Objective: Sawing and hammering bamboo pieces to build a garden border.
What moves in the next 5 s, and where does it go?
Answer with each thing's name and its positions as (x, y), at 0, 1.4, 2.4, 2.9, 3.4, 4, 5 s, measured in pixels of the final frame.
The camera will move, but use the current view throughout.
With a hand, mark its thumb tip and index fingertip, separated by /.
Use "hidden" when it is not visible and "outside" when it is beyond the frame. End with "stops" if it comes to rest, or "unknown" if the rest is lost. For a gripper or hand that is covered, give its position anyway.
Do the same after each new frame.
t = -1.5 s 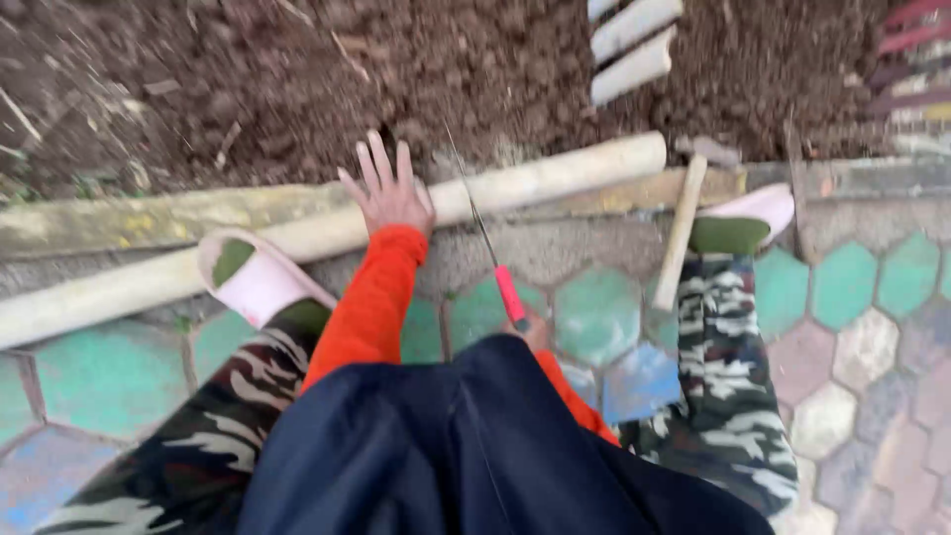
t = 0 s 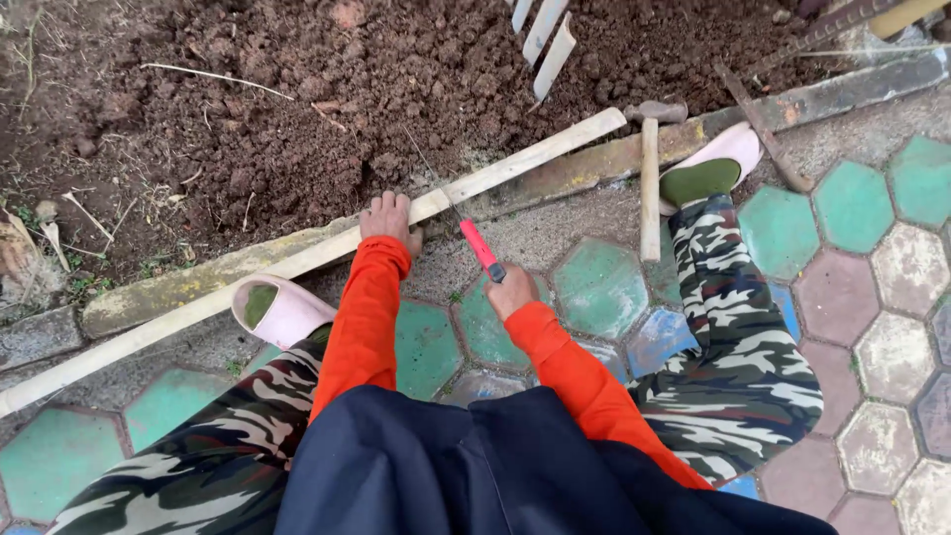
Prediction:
hand saw with red handle: (464, 221) (466, 227) (455, 215) (457, 212) (459, 204) (475, 239) (483, 251)
long split bamboo strip: (324, 251) (340, 256) (339, 259) (338, 260) (341, 260) stops
left hand: (416, 236)/(406, 204) (401, 222)/(402, 206) (402, 228)/(408, 210) (398, 234)/(407, 210) (406, 230)/(409, 213) stops
right hand: (488, 282)/(499, 280) (489, 288)/(498, 281) (481, 277)/(492, 278) (478, 273)/(488, 271) (474, 267)/(485, 264) (492, 303)/(500, 294) (500, 312)/(510, 307)

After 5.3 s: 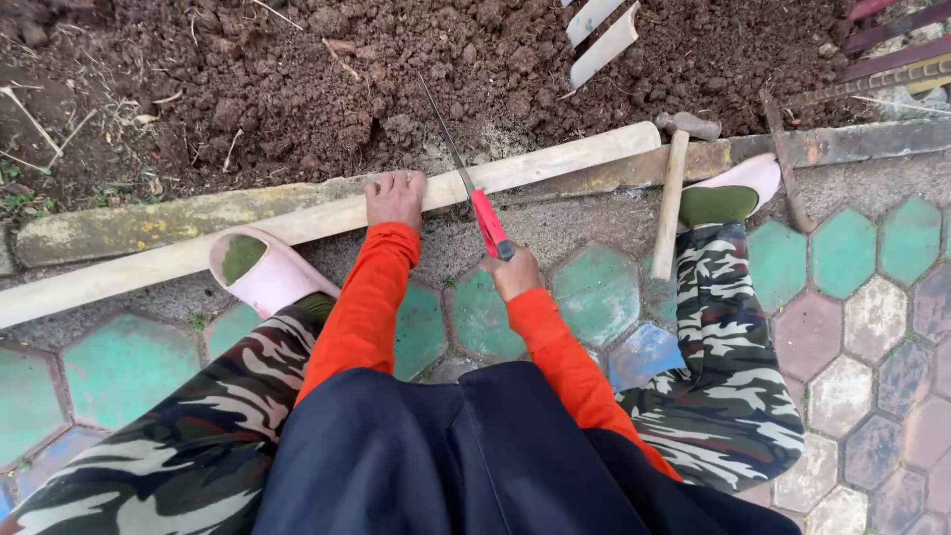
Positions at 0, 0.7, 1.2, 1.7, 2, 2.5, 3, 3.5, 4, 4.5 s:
hand saw with red handle: (475, 192) (489, 225) (485, 209) (481, 195) (496, 226) (493, 228) (490, 231) (491, 226) (487, 219) (485, 212)
right hand: (484, 264)/(494, 264) (501, 293)/(507, 277) (496, 281)/(507, 279) (492, 268)/(501, 267) (499, 298)/(506, 289) (500, 299)/(509, 295) (499, 300)/(507, 292) (502, 296)/(506, 279) (498, 290)/(506, 281) (498, 283)/(503, 276)

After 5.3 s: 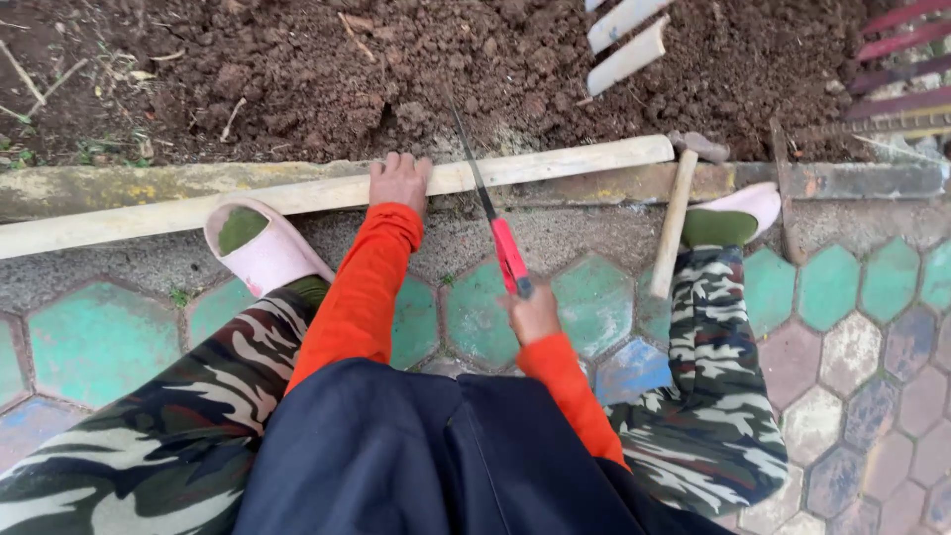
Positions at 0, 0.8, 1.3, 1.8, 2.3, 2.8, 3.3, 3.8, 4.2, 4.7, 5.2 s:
hand saw with red handle: (496, 220) (503, 222) (489, 212) (494, 211) (491, 194) (494, 200) (497, 215) (508, 236) (487, 188) (494, 213) (498, 228)
left hand: (417, 180)/(421, 168) (439, 200)/(427, 158) stops
right hand: (503, 297)/(514, 298) (509, 297)/(517, 300) (496, 286)/(508, 280) (500, 289)/(512, 283) (496, 268)/(504, 272) (501, 275)/(505, 279) (502, 291)/(510, 288) (510, 310)/(516, 307) (492, 263)/(499, 263) (499, 284)/(508, 275) (505, 311)/(513, 307)

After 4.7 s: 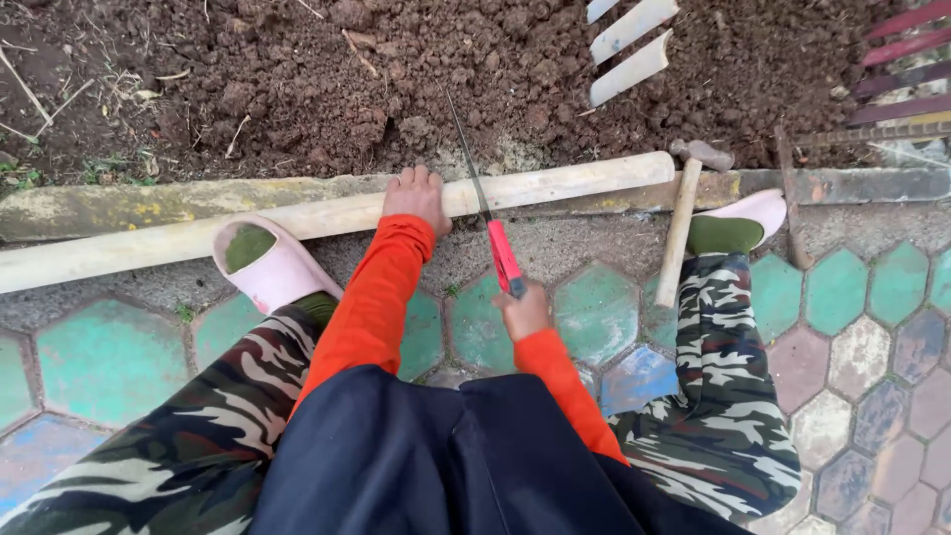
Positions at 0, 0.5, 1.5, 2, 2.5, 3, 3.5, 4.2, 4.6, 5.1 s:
hand saw with red handle: (493, 221) (497, 237) (495, 229) (502, 233) (501, 232) (500, 230) (506, 244) (487, 196) (485, 184) (487, 192)
long split bamboo strip: (345, 215) (351, 202) (347, 208) (354, 209) (352, 204) (350, 200) (352, 196) (346, 208) stops
right hand: (499, 294)/(507, 284) (505, 321)/(514, 317) (498, 299)/(509, 297) (503, 301)/(511, 299) (502, 304)/(508, 296) (505, 308)/(514, 303) (512, 322)/(521, 318) (494, 262)/(500, 261) stops

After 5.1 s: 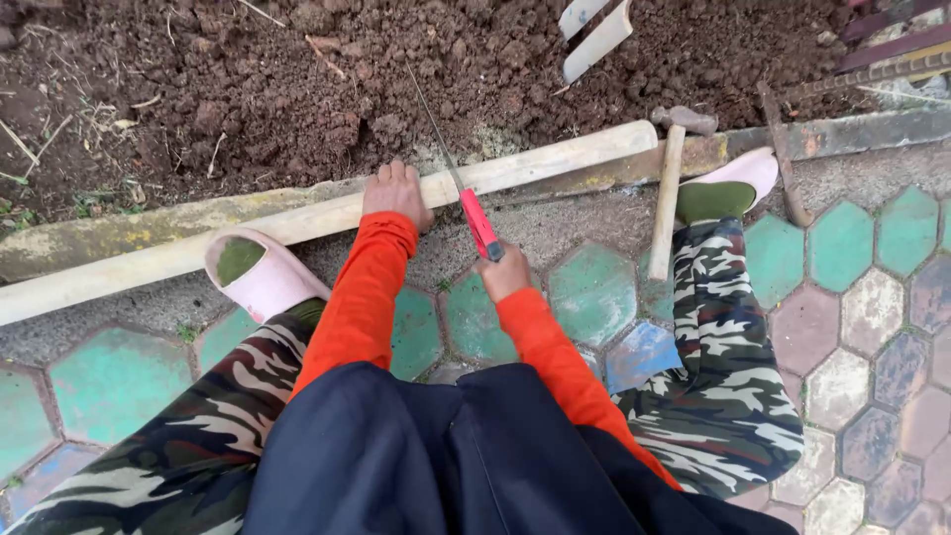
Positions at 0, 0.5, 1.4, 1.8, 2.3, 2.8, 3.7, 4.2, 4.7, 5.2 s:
hand saw with red handle: (465, 190) (469, 186) (482, 233) (488, 240) (491, 251) (501, 263) (491, 236) (495, 245) (498, 251) (492, 239)
right hand: (481, 256)/(488, 251) (479, 259)/(488, 256) (498, 305)/(507, 300) (506, 316)/(514, 311) (501, 325)/(514, 319) (514, 341)/(525, 334) (506, 314)/(518, 311) (509, 322)/(522, 320) (506, 319)/(518, 315) (503, 311)/(512, 301)

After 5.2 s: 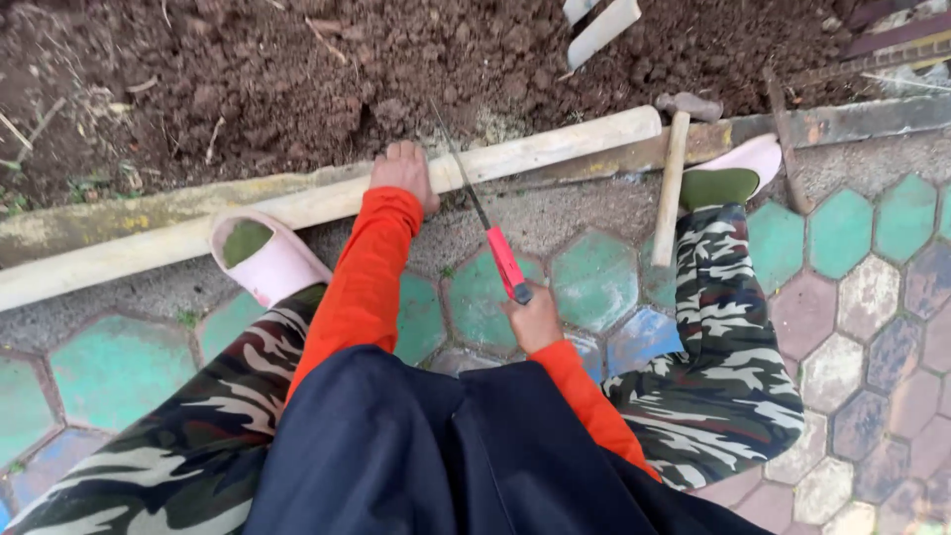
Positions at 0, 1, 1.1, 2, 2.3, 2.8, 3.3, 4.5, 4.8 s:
hand saw with red handle: (492, 229) (490, 227) (475, 195) (493, 239) (493, 220) (497, 246) (496, 254) (486, 234) (466, 181)
long split bamboo strip: (337, 201) (335, 192) (337, 194) (331, 195) (326, 181) (317, 207) (317, 214) (323, 209) (331, 203)
left hand: (429, 198)/(412, 162) (421, 189)/(407, 153) (425, 194)/(407, 156) (425, 183)/(401, 148) (418, 175)/(403, 144) (417, 200)/(413, 155) (440, 207)/(399, 139) (439, 195)/(391, 135) (440, 193)/(390, 136)
right hand: (502, 300)/(511, 291) (500, 300)/(509, 294) (489, 269)/(496, 265) (507, 313)/(515, 302) (504, 298)/(514, 300) (507, 320)/(519, 313) (504, 323)/(513, 314) (495, 301)/(501, 289) (481, 261)/(487, 261)

